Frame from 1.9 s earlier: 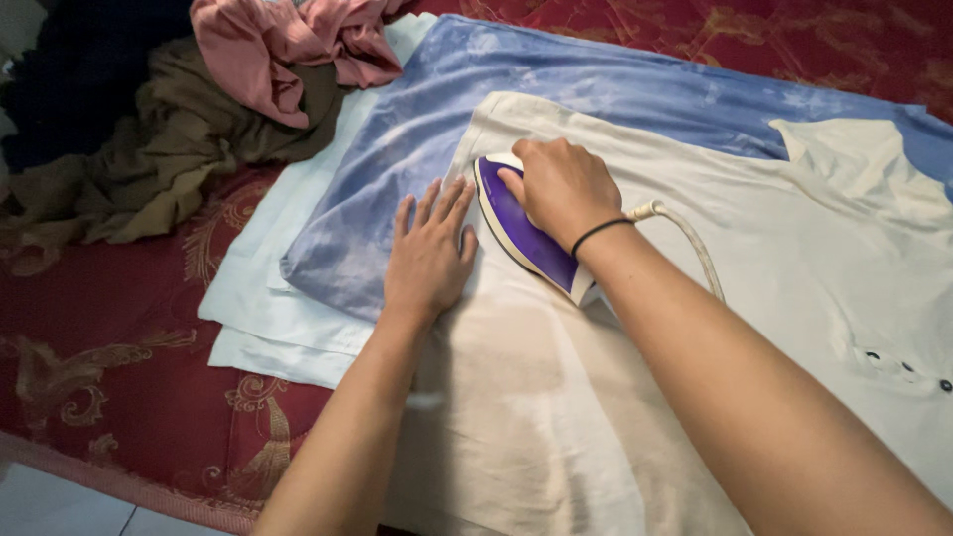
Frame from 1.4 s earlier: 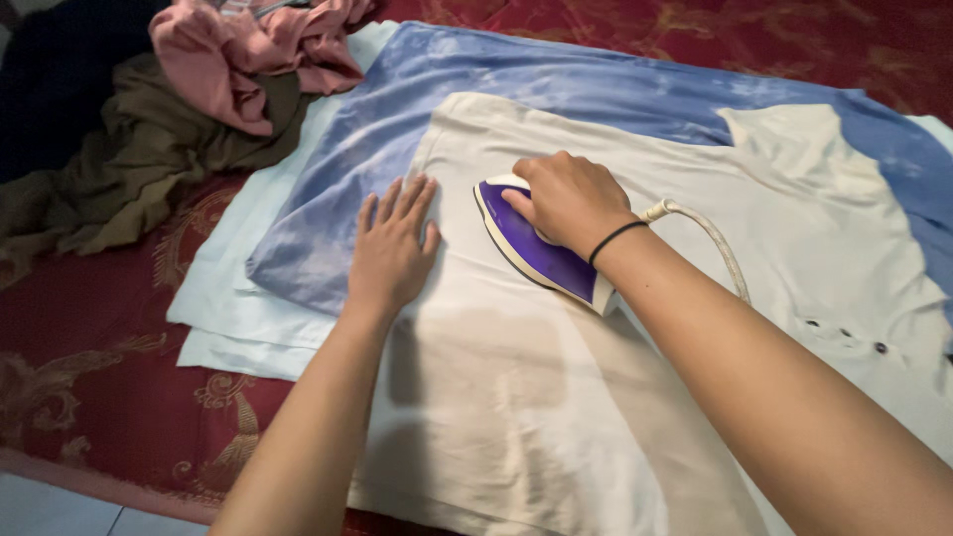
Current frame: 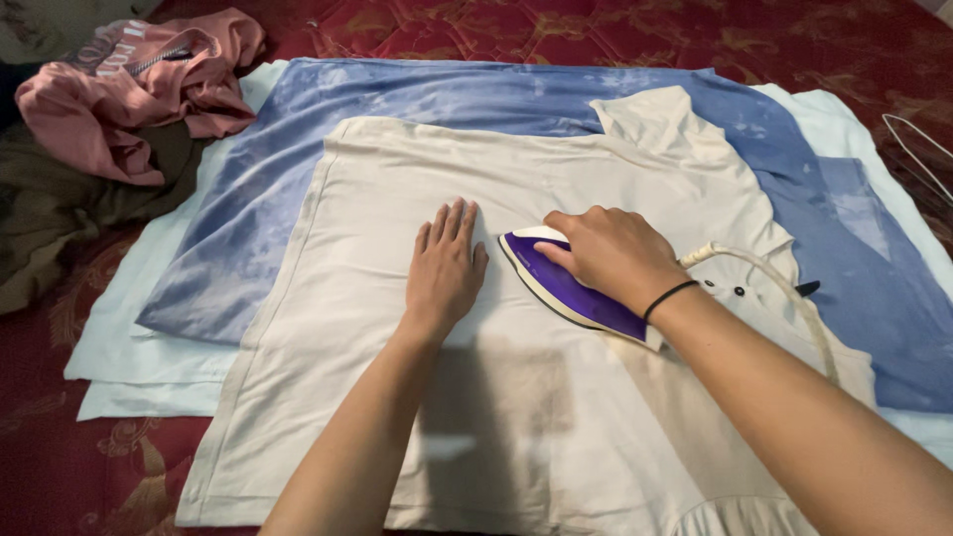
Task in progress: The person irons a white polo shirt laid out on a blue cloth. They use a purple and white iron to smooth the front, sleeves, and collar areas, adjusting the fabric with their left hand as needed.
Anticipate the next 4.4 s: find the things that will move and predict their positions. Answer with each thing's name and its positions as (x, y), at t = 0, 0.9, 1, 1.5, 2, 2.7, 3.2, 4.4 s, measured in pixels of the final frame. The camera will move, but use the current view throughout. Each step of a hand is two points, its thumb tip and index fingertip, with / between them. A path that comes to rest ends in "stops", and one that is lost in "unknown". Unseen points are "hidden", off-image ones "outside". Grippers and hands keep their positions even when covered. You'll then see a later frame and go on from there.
purple and white iron: (578, 286) (549, 216) (548, 214) (585, 225) (633, 234) (612, 207) (606, 199) (597, 227)
white polo shirt: (536, 305) (536, 305) (536, 305) (536, 305) (536, 305) (533, 286) stops
left hand: (480, 246)/(468, 202) (502, 221)/(484, 178) (503, 219)/(484, 176) (504, 213)/(486, 170) (507, 157)/(501, 127) (505, 119)/(506, 115) (525, 148)/(522, 127) (546, 231)/(528, 185)
right hand: (541, 252)/(553, 229) (525, 176)/(547, 164) (523, 171)/(544, 160) (544, 192)/(556, 182) (592, 211)/(597, 196) (579, 182)/(598, 165) (571, 163)/(587, 151) (566, 193)/(590, 176)

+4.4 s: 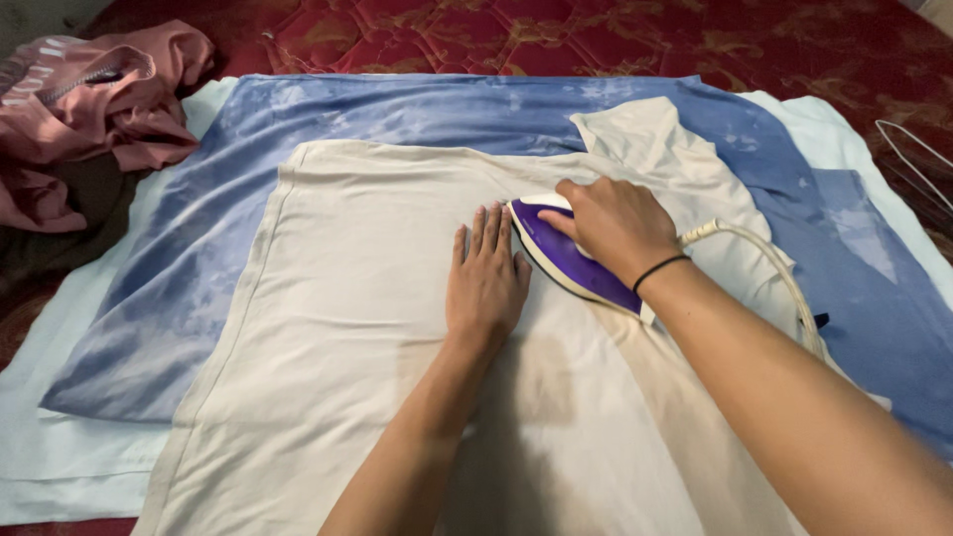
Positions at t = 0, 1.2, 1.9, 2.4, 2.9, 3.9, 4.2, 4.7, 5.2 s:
purple and white iron: (578, 255) (757, 259) (745, 291) (728, 252) (742, 276) (787, 250) (794, 265) (774, 280) (772, 241)
left hand: (523, 257)/(502, 209) (523, 255)/(509, 208) (525, 254)/(510, 207) (574, 281)/(575, 252) (677, 328)/(666, 309) (666, 313)/(660, 266) stops
right hand: (543, 218)/(568, 199) (711, 230)/(722, 216) (701, 283)/(737, 265) (678, 219)/(729, 207) (690, 249)/(729, 256) (744, 204)/(795, 210) (737, 232)/(780, 234) (729, 253)/(776, 237) (735, 194)/(794, 205)

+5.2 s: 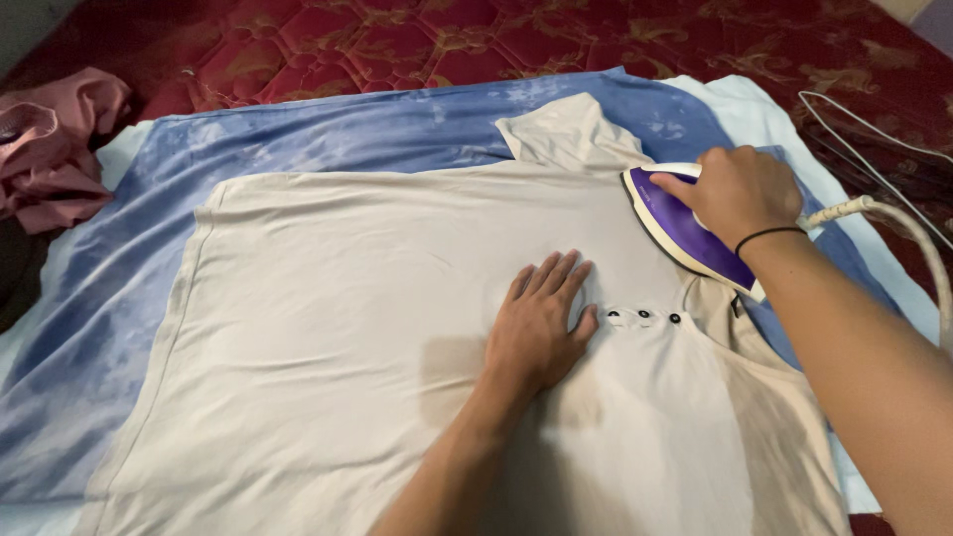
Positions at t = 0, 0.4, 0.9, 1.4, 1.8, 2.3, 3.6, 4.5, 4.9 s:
purple and white iron: (692, 226) (707, 242) (665, 256) (577, 234) (570, 210) (574, 223) (569, 203) (527, 242) (509, 216)
left hand: (591, 310)/(582, 262) (588, 309)/(585, 261) (475, 275)/(474, 228) (455, 264)/(447, 217) (455, 262)/(447, 217) (453, 180)/(452, 169) (487, 233)/(499, 200) (267, 254)/(244, 207) (267, 254)/(242, 211)
right hand: (651, 185)/(709, 189) (651, 210)/(689, 205) (611, 231)/(659, 238) (524, 210)/(576, 197) (523, 173)/(577, 179) (524, 203)/(568, 209) (522, 165)/(570, 171) (475, 225)/(528, 211) (463, 180)/(519, 177)

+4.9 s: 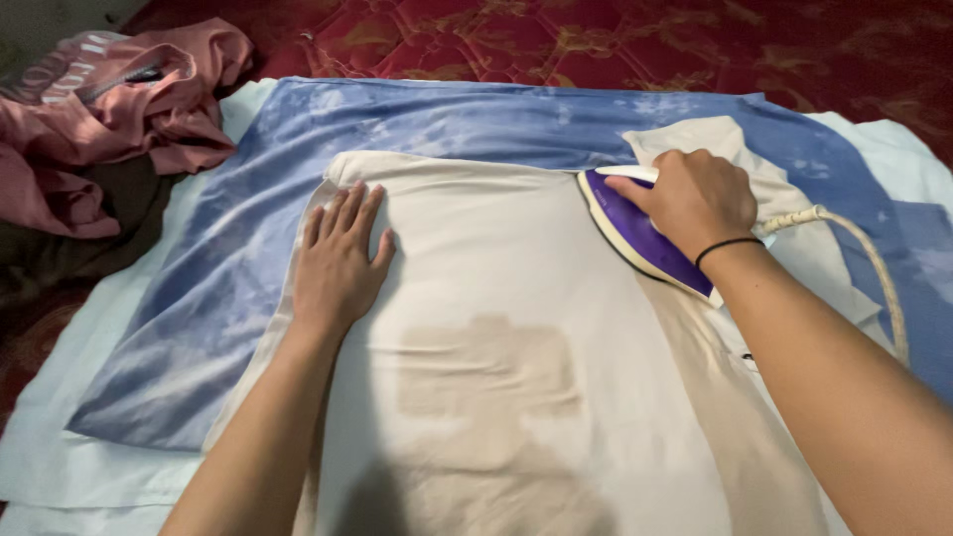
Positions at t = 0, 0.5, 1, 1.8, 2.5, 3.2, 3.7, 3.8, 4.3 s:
purple and white iron: (648, 232) (664, 246) (649, 267) (590, 223) (591, 241) (521, 252) (514, 221) (518, 223) (524, 272)
white polo shirt: (554, 348) (554, 348) (561, 345) (538, 330) (543, 352) stops
left hand: (390, 233)/(373, 186) (370, 227)/(340, 187) (325, 161)/(336, 162) (325, 147)/(336, 140) (450, 258)/(456, 210) (342, 256)/(324, 203) (345, 258)/(325, 204) (344, 258)/(324, 205) (323, 248)/(316, 202)
right hand: (606, 186)/(664, 192) (609, 205)/(666, 224) (596, 240)/(640, 241) (538, 183)/(599, 191) (534, 212)/(583, 222) (463, 225)/(524, 222) (459, 179)/(521, 191) (465, 182)/(525, 200) (461, 230)/(522, 237)

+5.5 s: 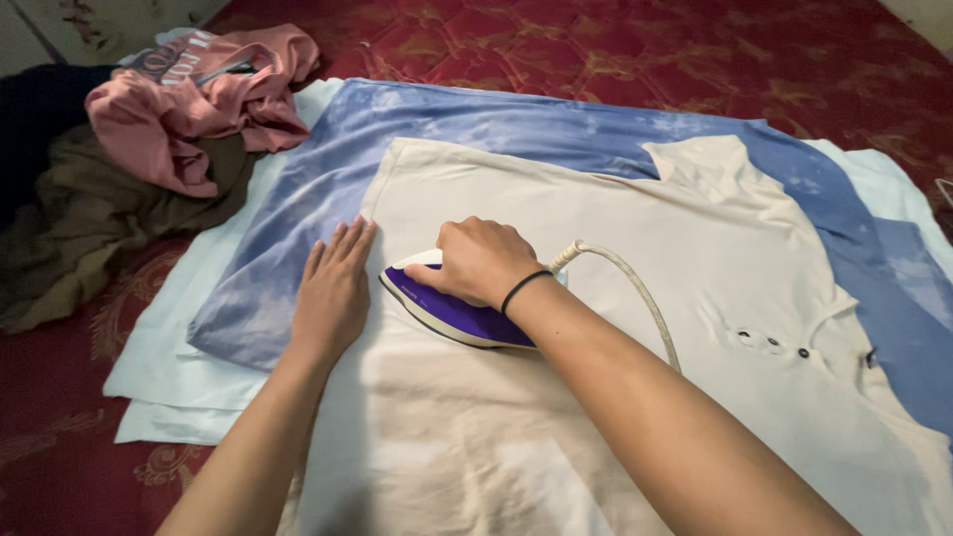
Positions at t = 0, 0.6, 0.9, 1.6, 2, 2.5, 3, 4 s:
purple and white iron: (462, 304) (544, 329) (600, 347) (622, 349) (624, 310) (677, 288) (801, 306) outside
left hand: (356, 269)/(367, 223) (363, 274)/(372, 230) (364, 273)/(373, 231) (546, 300)/(554, 256) (572, 309)/(558, 260) (588, 306)/(579, 255) (673, 328)/(666, 278) (706, 331)/(705, 284)
right hand: (408, 274)/(454, 259) (493, 302)/(540, 291) (546, 318)/(593, 308) (586, 312)/(632, 313) (589, 274)/(632, 271) (637, 256)/(679, 252) (750, 271)/(789, 260) outside

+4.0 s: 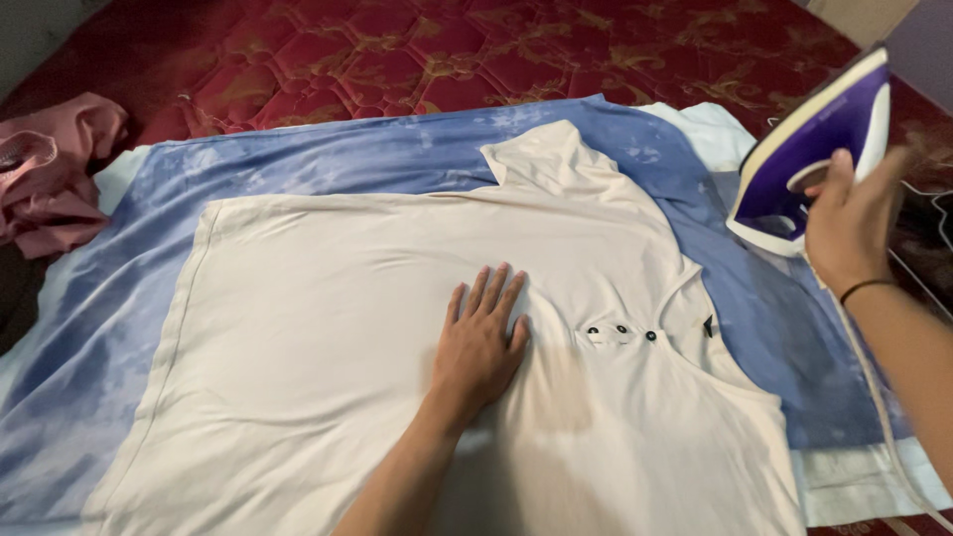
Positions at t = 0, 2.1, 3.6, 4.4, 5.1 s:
purple and white iron: (812, 156) (790, 192) (790, 192) (790, 192) (795, 167)
white polo shirt: (439, 351) (439, 351) (468, 409) (464, 417) (464, 417)
left hand: (522, 322)/(516, 274) outside (511, 237)/(502, 202) (525, 282)/(526, 240) (526, 286)/(530, 276)
right hand: (837, 157)/(855, 161) (771, 367)/(765, 350) (566, 190)/(578, 149) (667, 262)/(683, 225) (798, 197)/(816, 190)

